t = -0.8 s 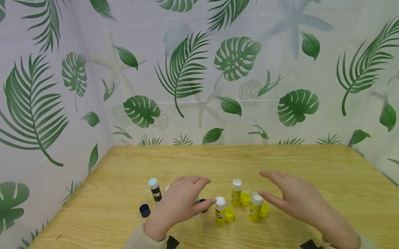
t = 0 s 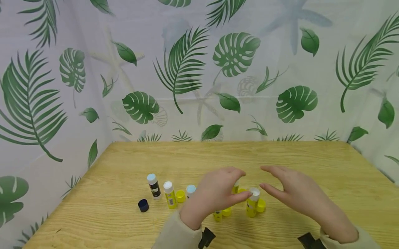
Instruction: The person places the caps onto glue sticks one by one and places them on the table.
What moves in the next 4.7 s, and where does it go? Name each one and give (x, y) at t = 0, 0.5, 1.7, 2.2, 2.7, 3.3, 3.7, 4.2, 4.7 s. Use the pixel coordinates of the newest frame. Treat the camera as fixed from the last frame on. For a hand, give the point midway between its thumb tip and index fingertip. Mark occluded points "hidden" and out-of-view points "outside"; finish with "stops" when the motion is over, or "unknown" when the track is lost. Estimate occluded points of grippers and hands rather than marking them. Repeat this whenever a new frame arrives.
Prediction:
yellow glue stick: (252, 203) (252, 203) (254, 201) (256, 205) (253, 201) (242, 207) (232, 225) hidden hidden
left hand: (250, 180) (259, 185) (257, 196) (256, 196) (254, 190) (247, 179) (249, 187) (250, 205) (247, 211)
right hand: (262, 173) (263, 173) (259, 179) (258, 186) (256, 193) (258, 201) stops

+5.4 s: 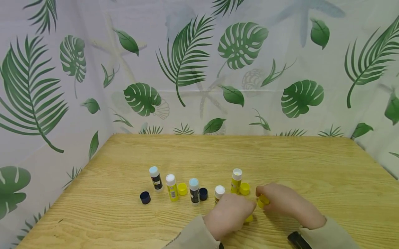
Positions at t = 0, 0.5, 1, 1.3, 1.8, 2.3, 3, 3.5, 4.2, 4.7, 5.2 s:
yellow glue stick: (247, 219) (248, 189) (248, 172) (249, 172) (251, 169) (251, 165) (251, 163) (250, 163) (249, 165) (250, 166) (251, 168)
yellow glue stick cap: (262, 201) (263, 201) (262, 201) (262, 202) (261, 201) (273, 188) (274, 165) (277, 162) (279, 163) (275, 163) (274, 163)
left hand: (247, 208) (256, 186) (248, 167) (247, 167) (250, 163) (252, 161) (250, 160) (250, 161) (250, 162) (251, 163) (252, 165)
right hand: (261, 198) (262, 198) (261, 199) (261, 199) (260, 198) (268, 186) (271, 163) (272, 161) stops

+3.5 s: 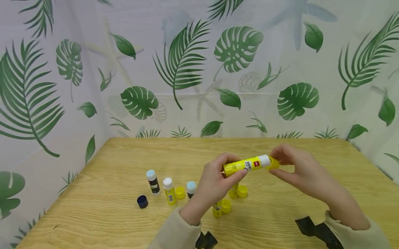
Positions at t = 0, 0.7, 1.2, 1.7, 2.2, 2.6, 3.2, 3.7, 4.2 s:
yellow glue stick: (247, 165) (246, 166) (247, 168) (247, 169) (247, 169) (249, 172) (250, 175) (255, 173) (278, 173)
yellow glue stick cap: (274, 163) (275, 165) (271, 165) (271, 164) (270, 164) (265, 161) (258, 163) (263, 161) (284, 160)
left hand: (247, 163) (247, 164) (247, 165) (249, 167) (248, 167) (251, 171) (255, 175) (251, 174) (250, 176)
right hand: (269, 163) (270, 165) (270, 164) (271, 162) (269, 160) (265, 157) (254, 162) (259, 160) (278, 157)

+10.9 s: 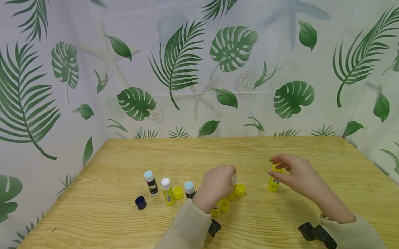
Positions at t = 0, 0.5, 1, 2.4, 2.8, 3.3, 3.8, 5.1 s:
yellow glue stick: (233, 187) (232, 188) (230, 183) (235, 164) (236, 167) (237, 169) stops
left hand: (237, 176) (236, 178) (236, 175) (242, 161) (243, 165) (245, 167) stops
right hand: (269, 164) (269, 164) (268, 164) (248, 167) (243, 179) (239, 187) (242, 191) (244, 186)

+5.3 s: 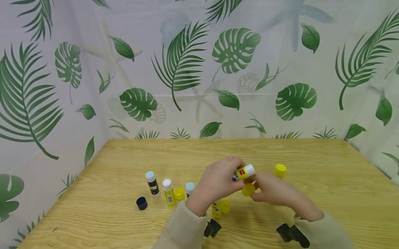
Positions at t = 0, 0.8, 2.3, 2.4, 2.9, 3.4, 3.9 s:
yellow glue stick cap: (248, 189) (254, 178) (257, 171) stops
right hand: (247, 182) (252, 174) (257, 169) stops

